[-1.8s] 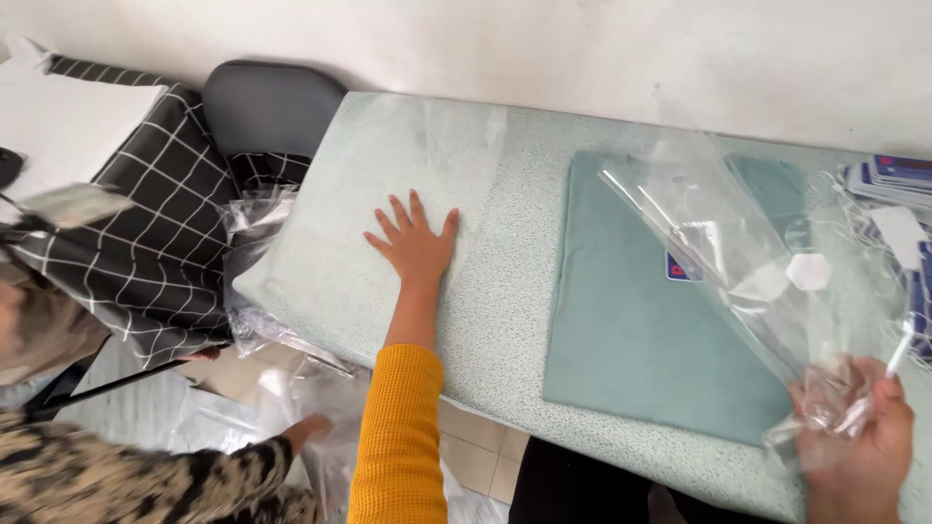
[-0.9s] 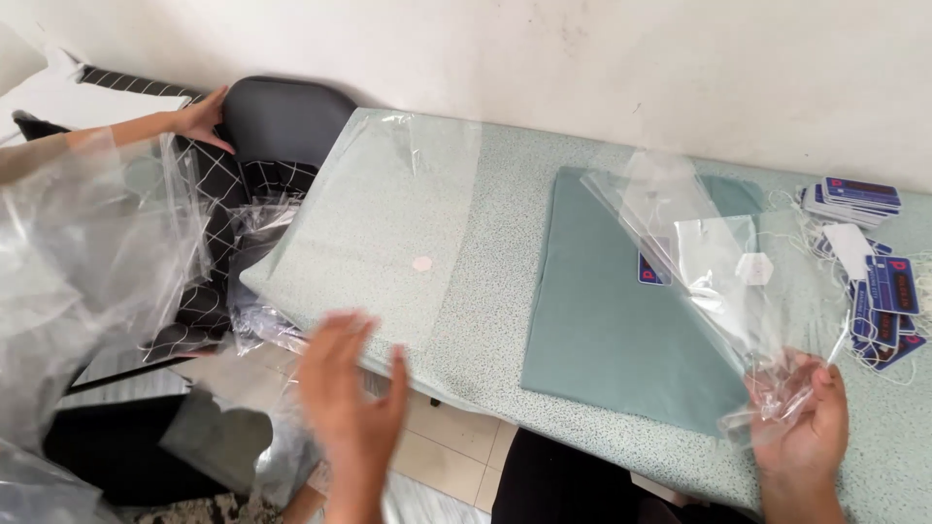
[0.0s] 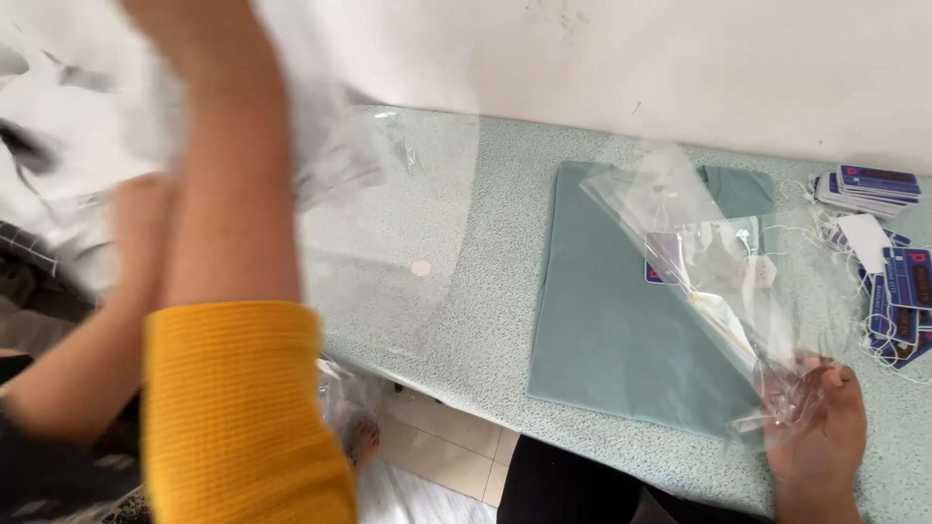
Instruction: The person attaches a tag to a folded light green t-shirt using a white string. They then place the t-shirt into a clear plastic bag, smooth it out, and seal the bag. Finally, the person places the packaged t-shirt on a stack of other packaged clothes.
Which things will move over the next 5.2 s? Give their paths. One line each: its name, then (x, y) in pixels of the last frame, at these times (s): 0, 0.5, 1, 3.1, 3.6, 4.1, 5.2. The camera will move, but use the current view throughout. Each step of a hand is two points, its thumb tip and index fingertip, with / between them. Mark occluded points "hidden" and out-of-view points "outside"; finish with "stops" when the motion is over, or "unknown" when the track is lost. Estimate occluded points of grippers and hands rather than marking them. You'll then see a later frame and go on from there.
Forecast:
clear plastic bag with sticker: (706, 284) (696, 274) (745, 276) (660, 210) (660, 210) (660, 210) hidden
stack of clear plastic bags: hidden (385, 219) (401, 218) (393, 260) (365, 252) (367, 262) (367, 262)
right hand: (827, 374)/(818, 377) (807, 372)/(794, 374) (835, 392)/(830, 389) (447, 332)/(442, 279) (434, 299)/(420, 265) (740, 374)/(771, 306) (815, 410)/(848, 353)

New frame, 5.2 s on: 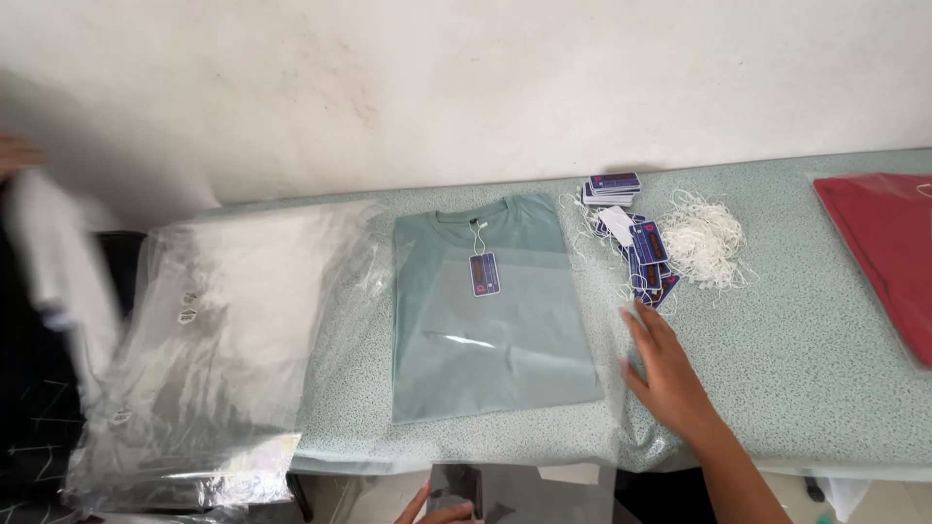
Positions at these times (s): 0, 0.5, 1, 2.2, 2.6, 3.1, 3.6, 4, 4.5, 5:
folded light green t-shirt with tag: (491, 309) (491, 309) (491, 309) (491, 309) (491, 309) (492, 304) (561, 370) (565, 367) (561, 367) (567, 348)
clear plastic bag with sticker: hidden hidden (321, 392) (388, 353) (406, 353) (370, 352) (326, 356) (321, 351) (299, 353) (331, 343)
right hand: (620, 360)/(623, 310) (628, 343)/(650, 281) (449, 271)/(433, 253) (503, 315)/(495, 302) (524, 312)/(526, 311) (520, 401)/(500, 371) (668, 425)/(652, 435) (593, 323)/(587, 299) (539, 286)/(554, 280) (530, 270)/(517, 241)

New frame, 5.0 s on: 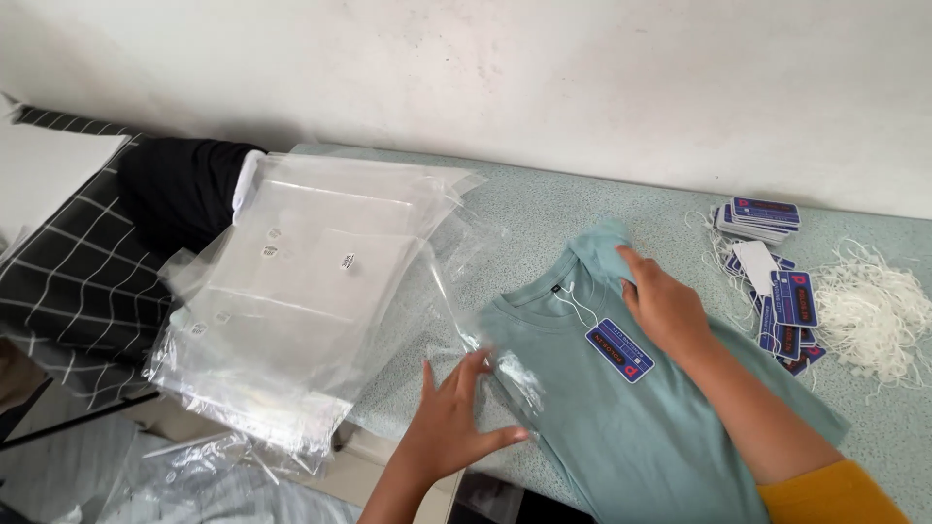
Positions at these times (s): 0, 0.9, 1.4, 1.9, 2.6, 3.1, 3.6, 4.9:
folded light green t-shirt with tag: (648, 386) (618, 422) (614, 407) (699, 340) (725, 386) (748, 389) (734, 403) (680, 394)
clear plastic bag with sticker: (408, 335) (395, 348) (399, 353) (424, 337) (481, 323) (490, 324) (494, 332) (496, 334)
left hand: (529, 435)/(491, 354) (460, 403)/(465, 403) (446, 398)/(452, 399) (511, 371)/(512, 374) (543, 348)/(542, 349) (546, 353)/(541, 358) (540, 350)/(539, 351) (601, 389)/(596, 383)
right hand: (628, 287)/(622, 251) (499, 431)/(556, 358) (542, 382)/(557, 350) (689, 281)/(675, 275) (656, 354)/(637, 329) (632, 367)/(596, 331) (606, 446)/(573, 421) (618, 306)/(639, 281)

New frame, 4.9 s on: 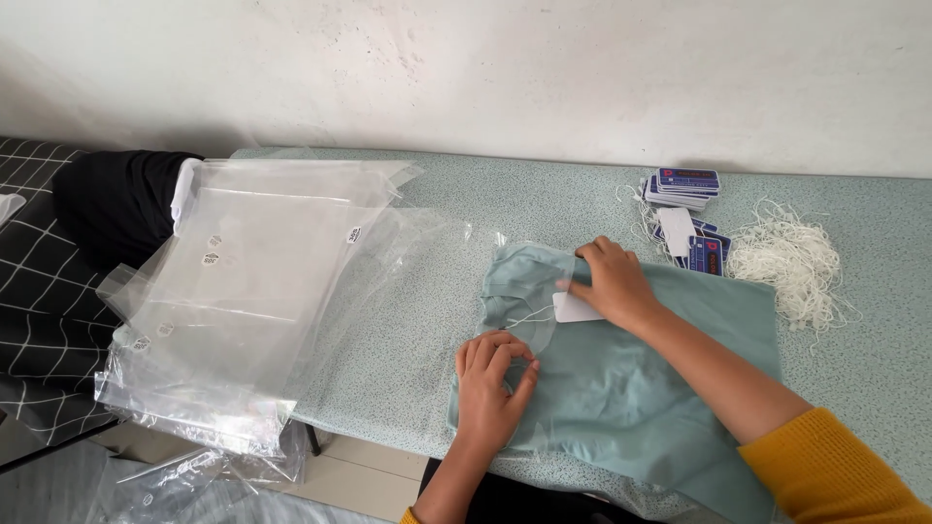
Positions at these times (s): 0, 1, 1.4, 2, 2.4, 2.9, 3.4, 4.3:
folded light green t-shirt with tag: (623, 364) (592, 372) (595, 377) (575, 378) (574, 383) (552, 409) (556, 412) (587, 410)
clear plastic bag with sticker: (430, 320) (422, 328) (429, 334) (427, 337) (425, 343) (398, 378) (392, 406) (493, 324)
left hand: (533, 364)/(528, 358) (517, 400)/(507, 344) (526, 390)/(534, 365) (569, 412)/(543, 350) (541, 408)/(538, 355) (550, 432)/(538, 380) (567, 347)/(531, 302) (594, 467)/(593, 413)
right hand: (558, 284)/(578, 258) (580, 319)/(588, 292) (582, 365)/(583, 348) (637, 457)/(621, 397) (595, 415)/(579, 343) (574, 451)/(550, 384) (572, 455)/(543, 398) (607, 461)/(617, 403)

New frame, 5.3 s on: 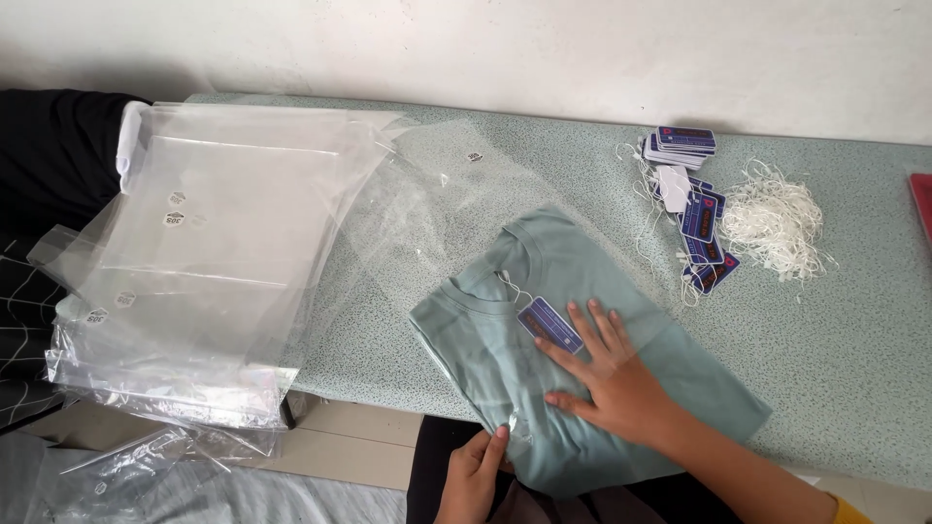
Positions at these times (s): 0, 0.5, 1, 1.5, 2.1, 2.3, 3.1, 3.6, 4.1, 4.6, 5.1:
folded light green t-shirt with tag: (580, 357) (579, 359) (565, 348) (570, 361) (551, 359) (552, 359) (535, 369) (567, 400) (574, 393) (561, 366) (567, 350)
clear plastic bag with sticker: (492, 284) (486, 289) (484, 291) (486, 304) (478, 315) (476, 316) (489, 328) (542, 360) (561, 356) (558, 350) (562, 335)
left hand: (504, 431)/(499, 467) (504, 452)/(527, 475) (501, 437)/(506, 438) (529, 464)/(527, 431) (548, 466)/(541, 437) (542, 466)/(536, 433) (533, 474)/(519, 444) (534, 506)/(523, 471) (532, 499)/(519, 463) (535, 486)/(525, 458) (544, 491)/(525, 444)
right hand: (548, 401)/(536, 341) (550, 393)/(541, 339) (535, 379)/(519, 324) (539, 391)/(527, 335) (520, 388)/(500, 331) (517, 389)/(501, 330) (515, 308)/(501, 273) (576, 363)/(594, 306) (549, 383)/(547, 324) (530, 325)/(528, 274) (454, 342)/(444, 297)

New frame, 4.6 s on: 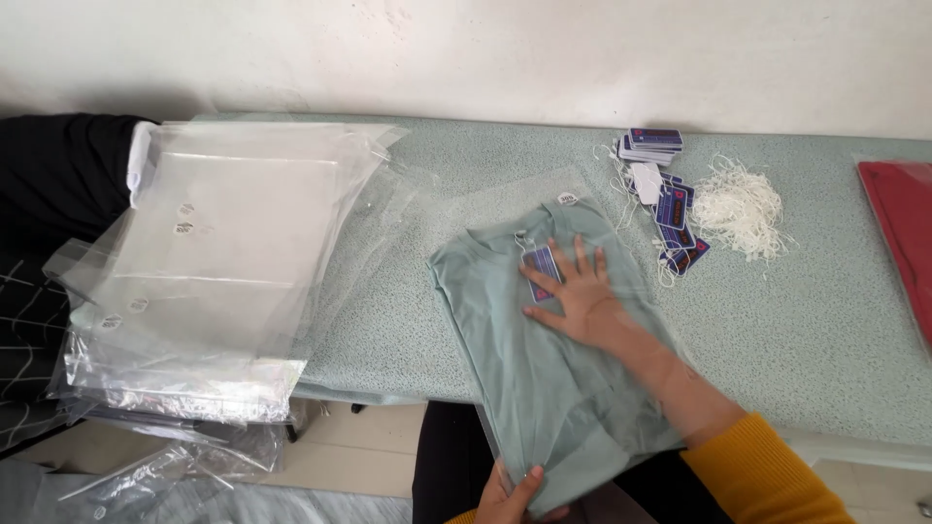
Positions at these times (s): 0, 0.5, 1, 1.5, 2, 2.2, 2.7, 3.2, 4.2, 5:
folded light green t-shirt with tag: (556, 349) (561, 335) (549, 330) (538, 324) (542, 321) (538, 314) (541, 305) (539, 298) (530, 299) (544, 316)
clear plastic bag with sticker: (553, 335) (556, 321) (547, 321) (534, 320) (543, 324) (539, 319) (541, 313) (543, 315) (533, 317) (549, 332)
left hand: (538, 463)/(528, 442) (547, 467)/(527, 429) (267, 155)/(262, 153) (431, 396)/(445, 392) (529, 467)/(517, 446) (528, 466)/(515, 447) (532, 467)/(526, 437) (531, 467)/(525, 446) (495, 434)/(512, 431) (519, 478)/(522, 465)
right hand: (526, 311)/(521, 266) (455, 332)/(444, 291) (444, 312)/(437, 279) (425, 289)/(418, 252) (556, 358)/(574, 300) (553, 336)/(565, 282) (549, 319)/(559, 264) (495, 413)/(473, 343) (670, 375)/(630, 346) (691, 448)/(676, 426)

